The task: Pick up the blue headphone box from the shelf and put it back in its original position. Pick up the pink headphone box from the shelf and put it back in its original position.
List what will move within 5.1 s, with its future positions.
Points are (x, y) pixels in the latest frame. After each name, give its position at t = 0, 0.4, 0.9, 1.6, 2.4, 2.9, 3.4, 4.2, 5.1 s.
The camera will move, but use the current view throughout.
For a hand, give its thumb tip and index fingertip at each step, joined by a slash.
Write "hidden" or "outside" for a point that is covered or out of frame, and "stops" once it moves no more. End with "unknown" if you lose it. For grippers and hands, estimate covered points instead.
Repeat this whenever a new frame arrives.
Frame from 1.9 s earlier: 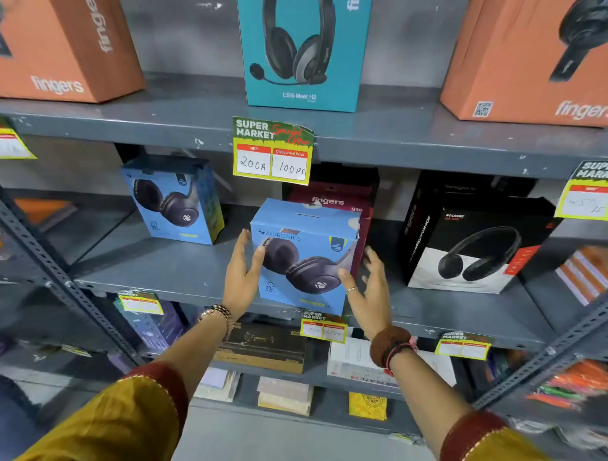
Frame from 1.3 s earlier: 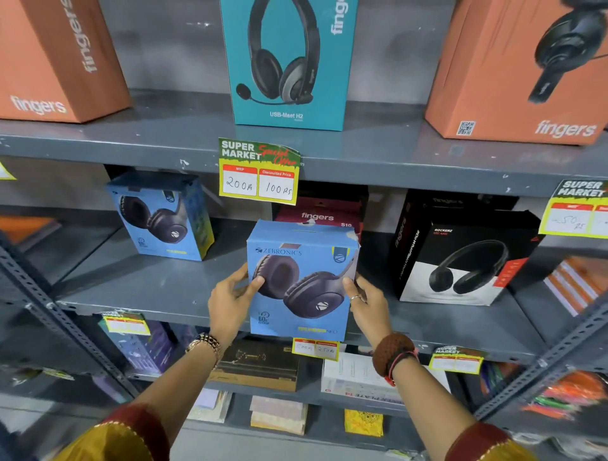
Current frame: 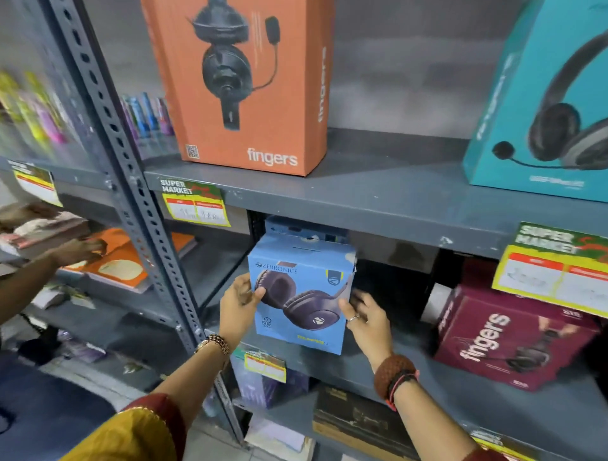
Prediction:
light blue Zebronics headphone box: (300, 298) (288, 286) (284, 289) stops
dark pink Fingers headphone box: (513, 337) (513, 337) (513, 337) (513, 337) (515, 346) (485, 371) (385, 339) (389, 323) (389, 323)
left hand: (262, 287)/(259, 279) (253, 280)/(250, 270) (258, 303)/(246, 287) (406, 352)/(394, 340) (476, 335)/(452, 318) (449, 365)/(417, 338) (342, 352)/(335, 329) (359, 387)/(350, 358) outside
right hand: (338, 301)/(342, 293) (321, 293)/(325, 286) (343, 319)/(351, 305) (579, 387)/(581, 375) (572, 351)/(566, 345) (541, 362)/(531, 353) (430, 339)/(427, 328) (501, 372)/(497, 355) outside

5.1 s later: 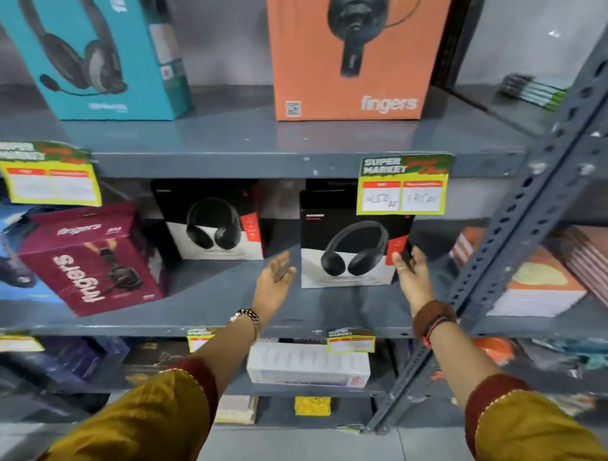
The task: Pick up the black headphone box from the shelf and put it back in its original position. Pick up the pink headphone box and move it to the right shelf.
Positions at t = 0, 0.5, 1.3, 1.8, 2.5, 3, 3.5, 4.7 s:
dark pink Fingers headphone box: (93, 266) (93, 266) (93, 266) (93, 266) (93, 266) (93, 266) (93, 266) (242, 334)
black and white Rockerz headphone box: (352, 247) (350, 248) (315, 299) (220, 289) (211, 253) stops
left hand: (293, 271)/(288, 257) (315, 250)/(299, 240) (259, 300)/(251, 297) (174, 294)/(169, 276) (172, 264)/(160, 251) (123, 310)/(123, 298) (26, 295)/(32, 288) (186, 359)/(187, 340)
right hand: (394, 254)/(410, 247) (384, 242)/(393, 239) (355, 293)/(363, 288) (265, 287)/(271, 278) (246, 257)/(254, 249) (211, 303)/(228, 298) (115, 274)/(149, 259) (293, 344)/(294, 320)

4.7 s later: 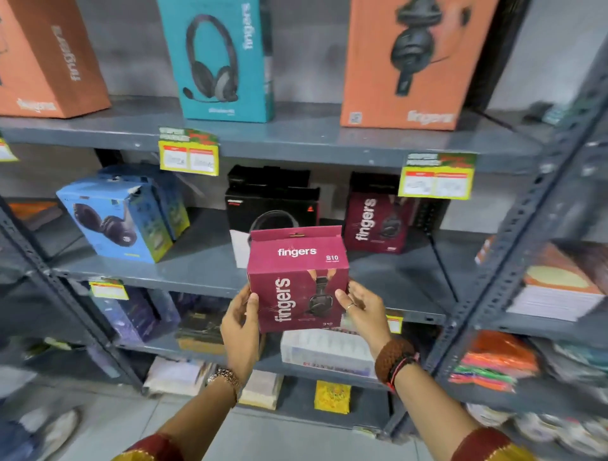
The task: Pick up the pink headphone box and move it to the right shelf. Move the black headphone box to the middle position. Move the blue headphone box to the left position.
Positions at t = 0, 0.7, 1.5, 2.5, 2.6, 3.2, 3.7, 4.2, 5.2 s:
light blue Zebronics headphone box: (107, 223) (107, 223) (107, 223) (107, 223) (107, 223) (107, 223) (107, 223) (107, 223) (124, 224)
dark pink Fingers headphone box: (298, 285) (382, 254) (387, 249) stops
black and white Rockerz headphone box: (272, 215) (272, 215) (272, 215) (269, 230) (267, 231) (257, 231) stops
left hand: (260, 293)/(259, 282) (349, 241)/(350, 241) (325, 251)/(329, 248) (208, 212)/(223, 214) (206, 211)/(223, 214) (195, 211)/(211, 215) (160, 247)/(174, 253) (56, 222)/(76, 233) (42, 203)/(77, 207)
right hand: (339, 293)/(339, 279) (433, 248)/(423, 253) (432, 260)/(423, 261) (314, 211)/(315, 229) (313, 216)/(312, 232) (306, 215)/(305, 232) (299, 262)/(294, 271) (196, 233)/(194, 241) (138, 207)/(149, 221)

